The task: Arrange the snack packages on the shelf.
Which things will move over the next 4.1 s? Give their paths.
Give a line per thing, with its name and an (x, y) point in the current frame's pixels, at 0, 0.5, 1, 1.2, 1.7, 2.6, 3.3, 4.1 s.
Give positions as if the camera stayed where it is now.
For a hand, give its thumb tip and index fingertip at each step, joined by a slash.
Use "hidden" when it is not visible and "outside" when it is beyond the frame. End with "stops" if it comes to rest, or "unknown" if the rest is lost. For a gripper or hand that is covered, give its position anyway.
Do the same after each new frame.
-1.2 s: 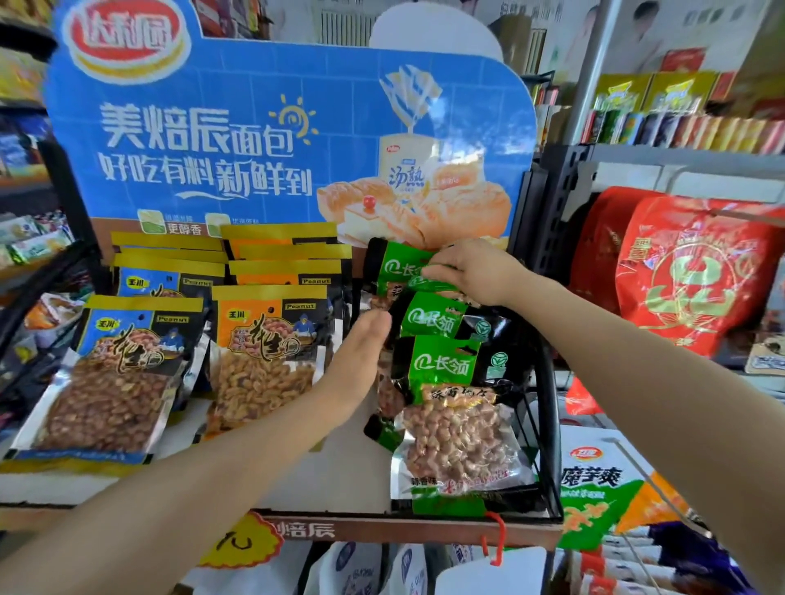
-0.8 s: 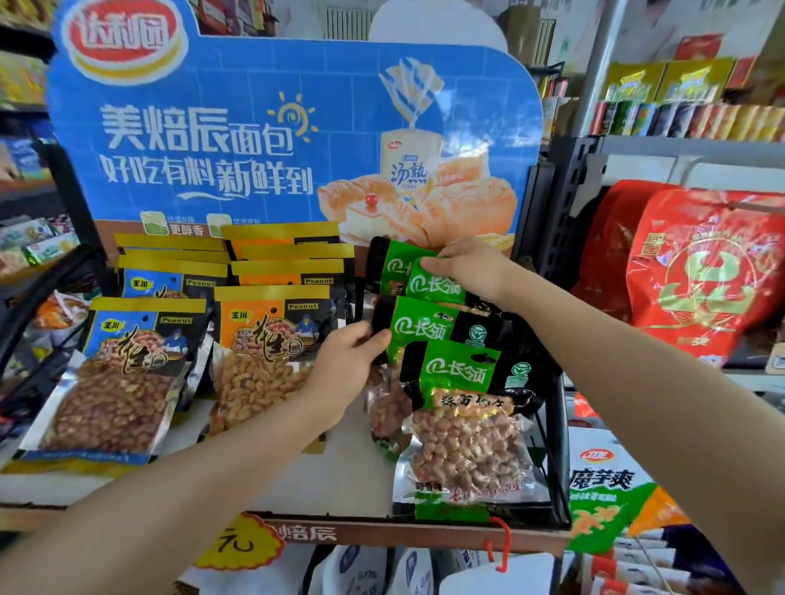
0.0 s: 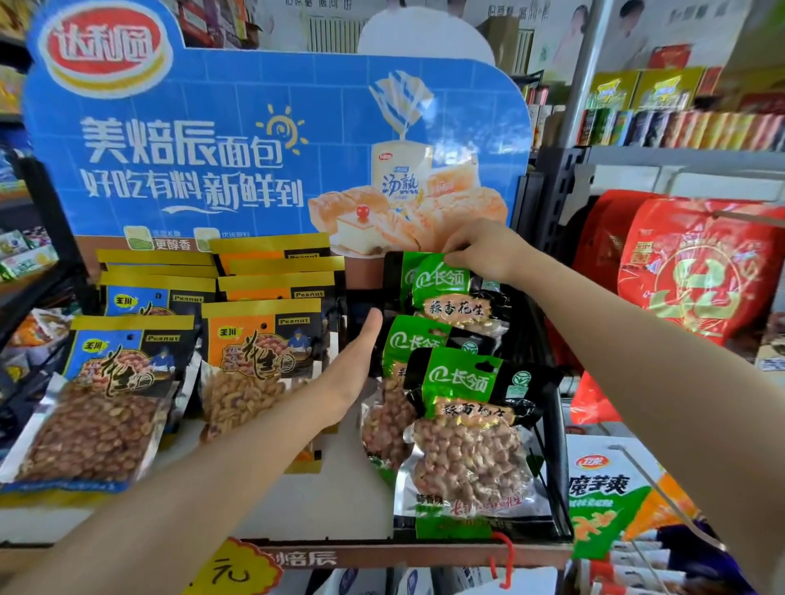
green and black peanut packet: (469, 442) (469, 442) (469, 442) (469, 442) (459, 432) (466, 436) (443, 434) (465, 439)
green and black peanut packet: (404, 374) (399, 377) (404, 371) (401, 372) (402, 380) (409, 373) (403, 348) (415, 354)
green and black peanut packet: (449, 304) (451, 309) (430, 297) (429, 292) (456, 300) (457, 307) (453, 304) (444, 302)
left hand: (380, 308)/(381, 309) (377, 356)/(363, 348) (388, 355)/(360, 337) (385, 360)/(368, 351) (387, 358)/(385, 361) (437, 490)/(389, 389) (415, 440)/(413, 417) (442, 448)/(400, 373)
right hand: (445, 256)/(442, 261) (446, 273)/(457, 269) (427, 273)/(434, 281) (433, 287)/(435, 254) (454, 346)/(452, 342) (457, 270)/(453, 250) (448, 279)/(441, 262) (420, 278)/(417, 266)

